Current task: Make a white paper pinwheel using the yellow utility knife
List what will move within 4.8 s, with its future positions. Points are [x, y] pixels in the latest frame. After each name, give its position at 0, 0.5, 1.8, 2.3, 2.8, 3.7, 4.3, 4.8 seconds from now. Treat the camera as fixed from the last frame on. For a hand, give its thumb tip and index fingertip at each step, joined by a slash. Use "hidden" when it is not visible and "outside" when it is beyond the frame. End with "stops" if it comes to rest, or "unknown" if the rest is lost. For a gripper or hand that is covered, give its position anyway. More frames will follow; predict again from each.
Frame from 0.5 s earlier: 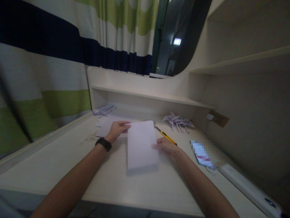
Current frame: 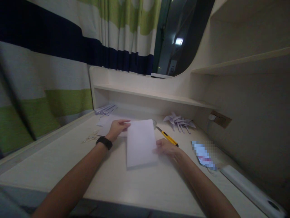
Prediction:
white paper sheet: [142, 143] [141, 142] [153, 147] [152, 158] [151, 159] [152, 152] [149, 176] [146, 171]
left hand: [132, 125]/[131, 121] [130, 124]/[129, 120] [138, 131]/[137, 129] [140, 136]/[140, 135] [141, 135]/[140, 134] [139, 132]/[139, 131] [144, 140]/[142, 144] [141, 139]/[137, 142]
right hand: [154, 154]/[150, 149] [157, 159]/[154, 154] [159, 136]/[160, 139] [156, 139]/[159, 141] [159, 135]/[160, 139] [159, 134]/[159, 138] [148, 146]/[152, 153] [147, 146]/[153, 153]

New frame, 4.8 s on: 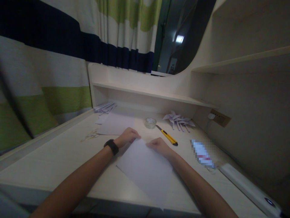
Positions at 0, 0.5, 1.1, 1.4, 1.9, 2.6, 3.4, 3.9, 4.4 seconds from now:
white paper sheet: [145, 169] [143, 167] [137, 155] [139, 154] [141, 153] [150, 168] [155, 165] [156, 161] [150, 165]
left hand: [141, 137]/[137, 141] [141, 138]/[135, 141] [134, 133]/[131, 135] [135, 133]/[132, 135] [137, 132]/[133, 136] [143, 148]/[141, 151] [142, 146]/[139, 149] [138, 139]/[136, 143] [141, 143]/[138, 145]
right hand: [147, 144]/[153, 151] [148, 146]/[150, 150] [158, 147]/[158, 149] [165, 147]/[163, 148] [161, 138]/[159, 138] [153, 149]/[154, 151] [152, 146]/[154, 149] [156, 144]/[157, 147] [158, 147]/[157, 149]

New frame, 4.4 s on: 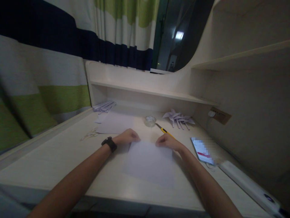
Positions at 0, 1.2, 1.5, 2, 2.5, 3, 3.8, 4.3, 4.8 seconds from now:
white paper sheet: [150, 163] [144, 159] [151, 156] [156, 153] [151, 151] [150, 143] [148, 157] [150, 148] [147, 144]
yellow utility knife: [166, 133] [166, 133] [166, 133] [166, 133] [166, 133] [166, 133] [166, 133] [167, 133] [171, 128]
left hand: [141, 141]/[138, 144] [138, 140]/[135, 143] [136, 139]/[134, 142] [137, 133]/[137, 136] [137, 134]/[131, 138] [136, 128]/[133, 132] [133, 137]/[135, 135] [136, 139]/[136, 134] [136, 135]/[135, 136]
right hand: [157, 146]/[157, 148] [156, 144]/[157, 145] [160, 141]/[160, 142] [166, 140]/[165, 140] [166, 135]/[167, 137] [167, 130]/[167, 131] [167, 130]/[167, 129] [168, 136]/[168, 133] [172, 135]/[172, 130]

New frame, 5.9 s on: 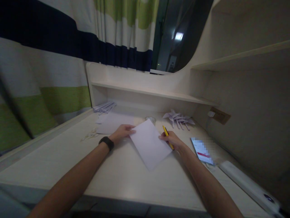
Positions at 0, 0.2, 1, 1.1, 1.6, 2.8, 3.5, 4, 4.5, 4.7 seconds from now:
white paper sheet: [150, 144] [150, 144] [149, 146] [149, 144] [146, 140] [143, 132] [142, 137] [136, 140] stops
yellow utility knife: [167, 136] [166, 134] [166, 133] [167, 131] [172, 144] [163, 143] [161, 145] [161, 148] [165, 150] [165, 151]
left hand: [136, 132]/[138, 130] [137, 132]/[139, 126] [137, 130]/[137, 131] [137, 129]/[137, 130] [134, 124]/[132, 125] [128, 126]/[127, 125] [150, 150]/[154, 144] stops
right hand: [159, 138]/[162, 138] [159, 139]/[161, 138] [158, 138]/[160, 139] [159, 135]/[160, 138] [161, 131]/[161, 131] [166, 145]/[164, 143] [162, 147]/[160, 144] [163, 152]/[160, 149] [157, 153]/[155, 148] [157, 153]/[154, 149]

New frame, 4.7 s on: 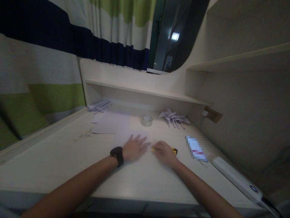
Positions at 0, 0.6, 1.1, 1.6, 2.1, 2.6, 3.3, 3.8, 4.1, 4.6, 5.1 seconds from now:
white paper sheet: [133, 139] [133, 140] [133, 141] [134, 142] [135, 145] [135, 145] [139, 145] [141, 144] [141, 145] [139, 136] [142, 141]
yellow utility knife: [162, 150] [174, 152] [174, 152] [173, 152] [173, 151] [175, 153] [166, 152] [167, 150] [168, 148] [171, 143] [168, 145]
right hand: [154, 152]/[151, 148] [153, 153]/[150, 152] [153, 153]/[150, 153] [153, 154]/[151, 152] [153, 156]/[152, 155] [156, 158]/[155, 158] [158, 152]/[156, 150] [161, 149]/[159, 148] [163, 147]/[161, 145] [168, 143]/[166, 138] [165, 146]/[164, 140]

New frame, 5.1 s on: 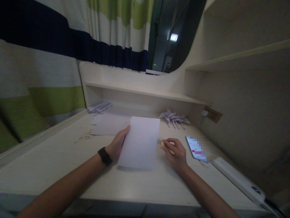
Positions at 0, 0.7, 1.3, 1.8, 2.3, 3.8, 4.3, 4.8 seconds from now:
white paper sheet: [140, 142] [140, 148] [143, 152] [137, 154] [137, 152] [130, 149] stops
yellow utility knife: [167, 146] [163, 153] [164, 151] [164, 151] [162, 151] [159, 155] stops
left hand: [132, 127]/[139, 132] [129, 141]/[136, 134] [142, 179]/[148, 160] [144, 166]/[145, 152] [147, 156]/[150, 147] [145, 153]/[146, 143] unknown
right hand: [164, 147]/[162, 141] [157, 153]/[155, 152] [160, 150]/[158, 150] [158, 152]/[157, 151] [158, 152]/[155, 150] [154, 158]/[152, 156] [154, 158]/[152, 156] [154, 159]/[152, 158]

